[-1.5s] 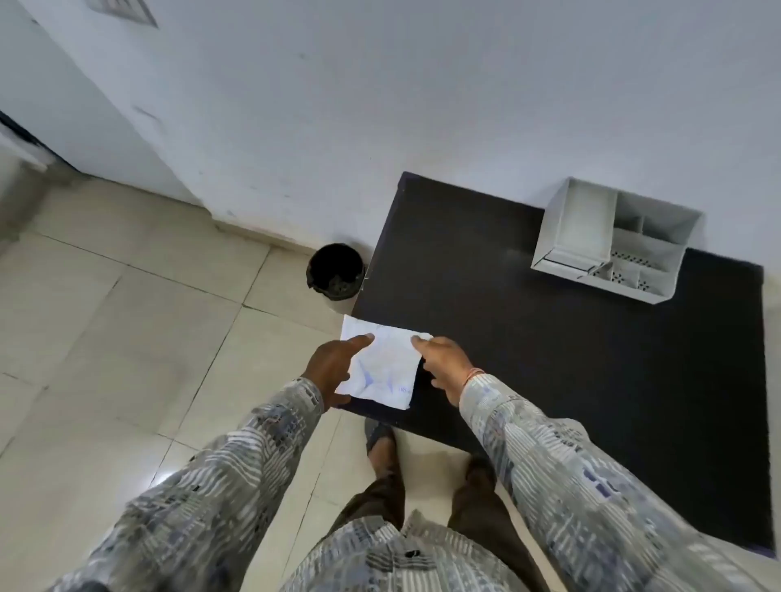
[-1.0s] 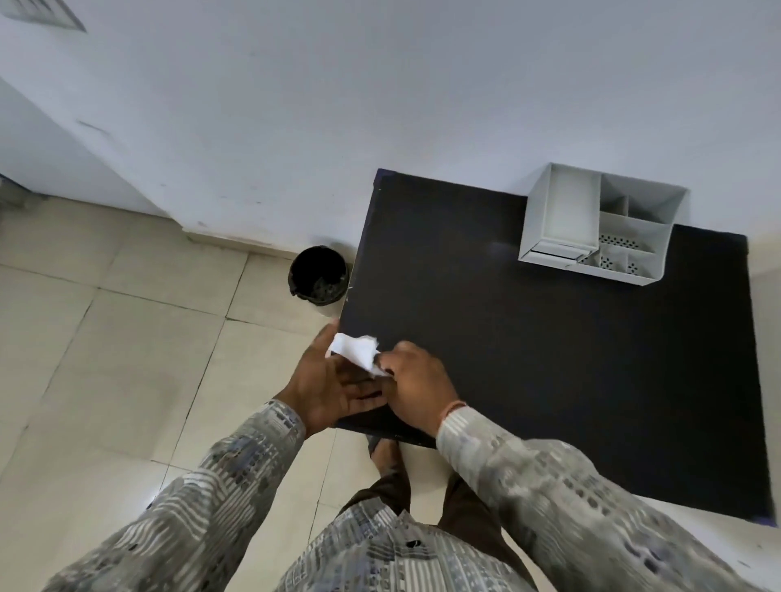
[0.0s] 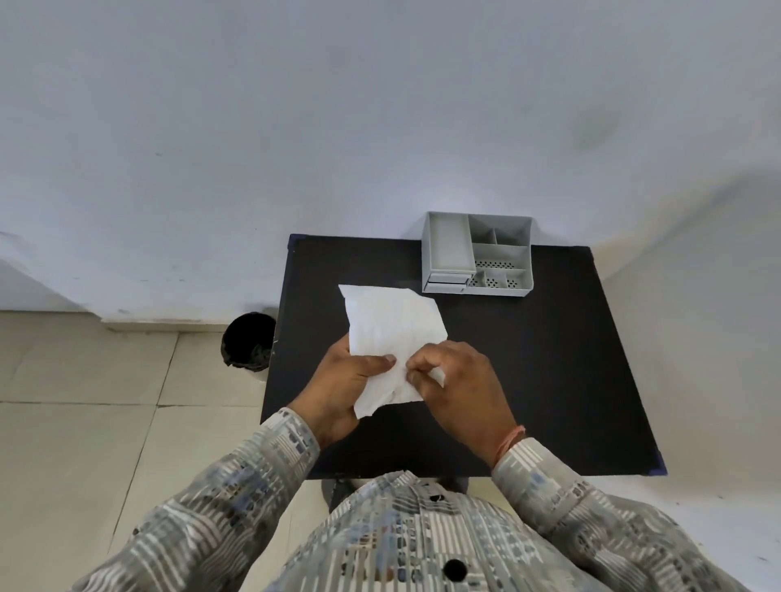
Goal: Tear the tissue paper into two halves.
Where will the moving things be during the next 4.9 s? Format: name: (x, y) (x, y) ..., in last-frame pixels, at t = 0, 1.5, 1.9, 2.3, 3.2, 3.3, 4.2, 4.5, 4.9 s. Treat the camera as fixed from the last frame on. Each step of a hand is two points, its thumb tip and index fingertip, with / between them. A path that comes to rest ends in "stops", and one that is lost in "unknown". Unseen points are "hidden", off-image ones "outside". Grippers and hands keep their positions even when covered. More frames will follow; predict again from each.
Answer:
white tissue paper with blue marks: (392, 339) (568, 401) (517, 368) (423, 377) (358, 396) (358, 398) (352, 402) (343, 406) (349, 408)
left hand: (394, 359)/(396, 330) (491, 366)/(498, 361) (455, 364)/(464, 353) (368, 330)/(377, 343) (334, 386)/(313, 397) (333, 389)/(321, 399) (324, 396)/(311, 403) (313, 417)/(303, 406) (309, 416)/(306, 412)
right hand: (411, 375)/(409, 373) (500, 388)/(486, 357) (482, 372)/(465, 363) (426, 360)/(401, 359) (392, 411)/(397, 407) (391, 415)/(401, 408) (406, 409)/(409, 406) (384, 395)/(383, 401) (401, 404)/(392, 407)

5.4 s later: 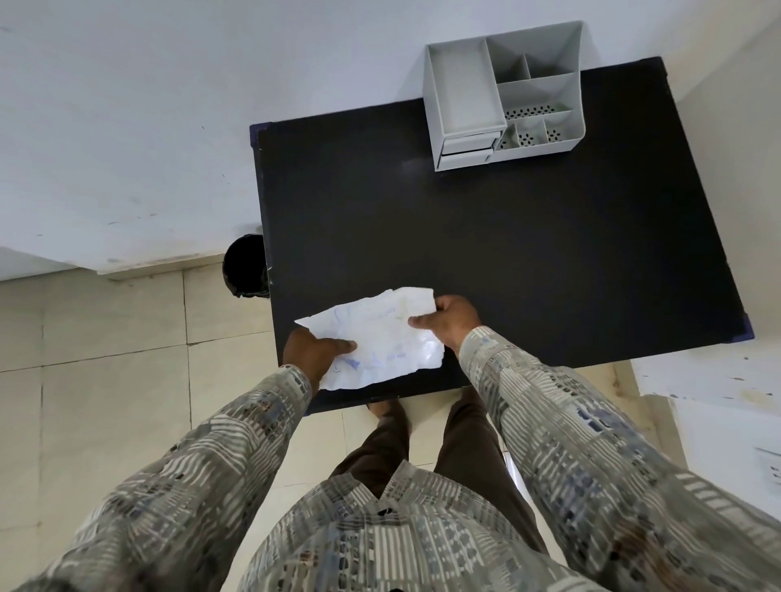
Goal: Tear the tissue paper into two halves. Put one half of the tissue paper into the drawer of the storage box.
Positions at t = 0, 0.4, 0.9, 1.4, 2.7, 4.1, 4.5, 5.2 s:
white tissue paper with blue marks: (375, 338) (365, 336) (370, 335) (370, 333) (358, 326) stops
plain white tissue half: hidden hidden hidden hidden (464, 262) (592, 228) (634, 210) (574, 176)
left hand: (353, 341)/(334, 329) (337, 347)/(327, 332) (337, 331)/(321, 317) (339, 327)/(334, 303) (414, 268)/(439, 256) (601, 237)/(573, 220) (625, 226)/(609, 193) (576, 171)/(497, 145)
right hand: (407, 326)/(413, 319) (401, 324)/(397, 323) (404, 327)/(415, 319) (416, 327)/(430, 316) (486, 250)/(474, 238) (615, 248)/(593, 226) (666, 248)/(633, 215) (585, 219)/(583, 157)

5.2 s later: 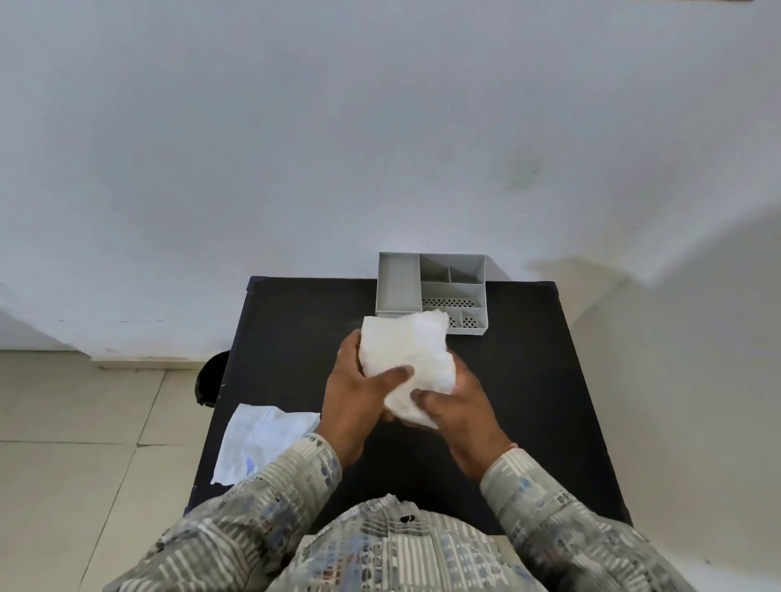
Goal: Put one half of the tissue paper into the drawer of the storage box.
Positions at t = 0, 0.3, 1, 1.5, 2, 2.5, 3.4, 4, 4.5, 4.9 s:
plain white tissue half: (408, 363) (376, 370) (378, 347) (415, 344) (433, 346) (452, 350) (448, 360) (422, 351) (397, 346) (398, 337)
small grey storage box drawer: hidden hidden hidden hidden hidden (403, 312) (401, 332) (394, 315) stops
left hand: (400, 360)/(368, 333) (360, 342)/(376, 346) (365, 316)/(370, 302) (418, 339)/(422, 342) (420, 320)/(434, 326) (388, 308)/(392, 316) (393, 362)/(397, 365) (378, 348)/(390, 366) (384, 354)/(377, 344) (381, 334)/(381, 319)
right hand: (413, 393)/(416, 351) (380, 403)/(380, 359) (382, 372)/(389, 340) (414, 364)/(421, 335) (436, 358)/(435, 334) (456, 369)/(449, 358) (450, 377)/(446, 368) (423, 366)/(426, 353) (409, 353)/(416, 350) (405, 338)/(411, 335)

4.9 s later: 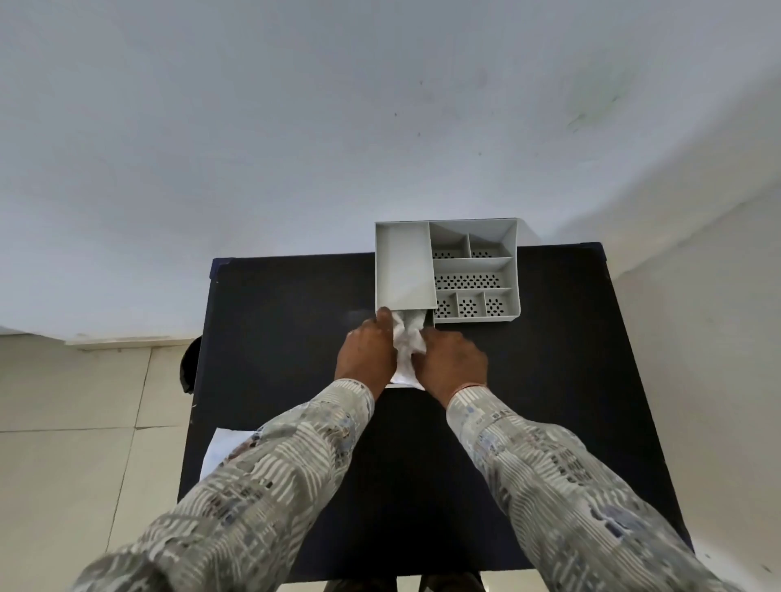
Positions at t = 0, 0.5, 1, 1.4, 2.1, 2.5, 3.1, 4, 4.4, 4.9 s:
plain white tissue half: (408, 344) (409, 344) (409, 338) (413, 327) (403, 329) (404, 323) (407, 334) (403, 328) (403, 322) (401, 319)
small grey storage box drawer: (408, 348) (408, 348) (408, 348) (408, 348) (408, 348) (408, 348) (402, 340) (401, 340) (401, 331) (402, 325)
left hand: (384, 341)/(383, 319) (379, 349)/(387, 344) (398, 361)/(402, 315) (401, 357)/(402, 315) (390, 356)/(390, 330) (394, 363)/(392, 339) (388, 357)/(390, 330) (378, 383)/(382, 356) (389, 376)/(394, 347) (391, 359)/(394, 338)
right hand: (417, 350)/(424, 341) (423, 357)/(420, 332) (411, 352)/(421, 323) (407, 363)/(405, 321) (408, 368)/(402, 333) (399, 365)/(397, 324) (411, 389)/(403, 365) (399, 378)/(398, 338) (400, 382)/(394, 327) (401, 368)/(401, 333)

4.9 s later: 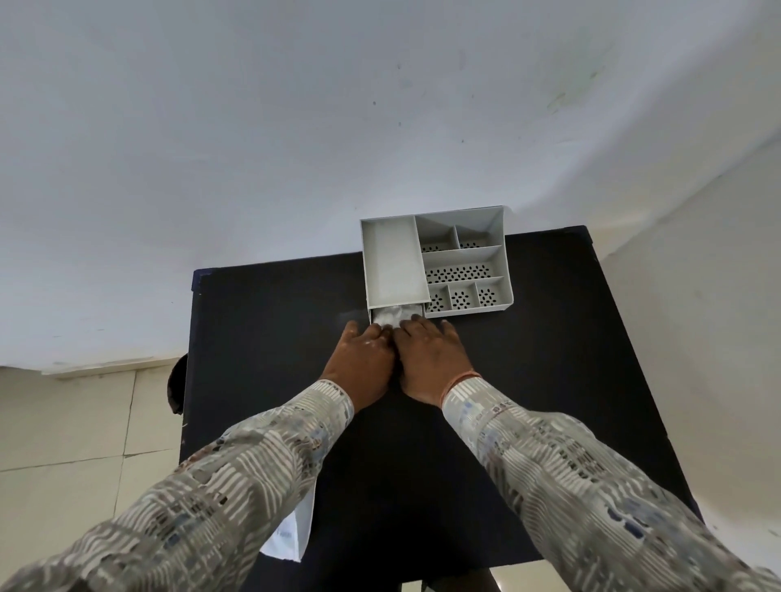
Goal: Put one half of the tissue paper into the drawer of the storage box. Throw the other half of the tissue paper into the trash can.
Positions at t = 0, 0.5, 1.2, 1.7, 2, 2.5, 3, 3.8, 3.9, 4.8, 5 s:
white tissue paper with blue marks: (292, 530) (292, 530) (292, 530) (292, 530) (292, 530) (292, 530) (292, 530) (284, 550) (286, 547) outside outside
left hand: (388, 357)/(389, 336) (381, 357)/(392, 331) (379, 352)/(394, 321) (370, 341)/(378, 330) (376, 331)/(386, 312) (378, 349)/(384, 328) (322, 416)/(303, 380) (280, 557)/(262, 521) (296, 561)/(276, 517) outside outside
right hand: (399, 366)/(396, 330) (412, 382)/(408, 340) (415, 361)/(408, 325) (420, 350)/(409, 320) (414, 354)/(405, 326) (417, 332)/(412, 317) (350, 393)/(353, 365) (301, 537)/(299, 541) (289, 550)/(281, 555) outside outside

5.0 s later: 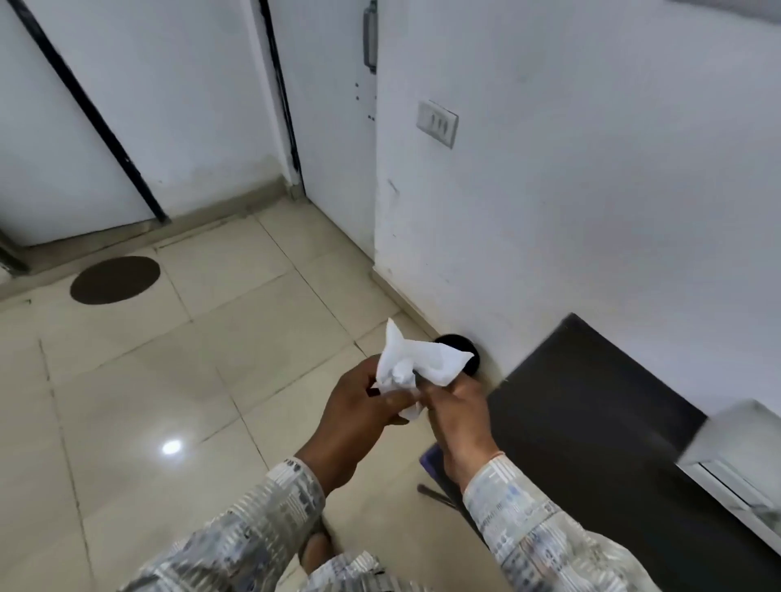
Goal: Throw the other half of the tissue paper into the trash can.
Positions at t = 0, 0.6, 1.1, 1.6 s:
white tissue paper with blue marks: (415, 363) (409, 258) (488, 273) (466, 339)
left hand: (407, 385)/(407, 367) (410, 251)/(413, 265) (462, 261)/(459, 272) (452, 316)/(448, 321)
right hand: (404, 367)/(407, 358) (422, 279)/(425, 279) (490, 288)/(501, 289) (465, 353)/(463, 352)

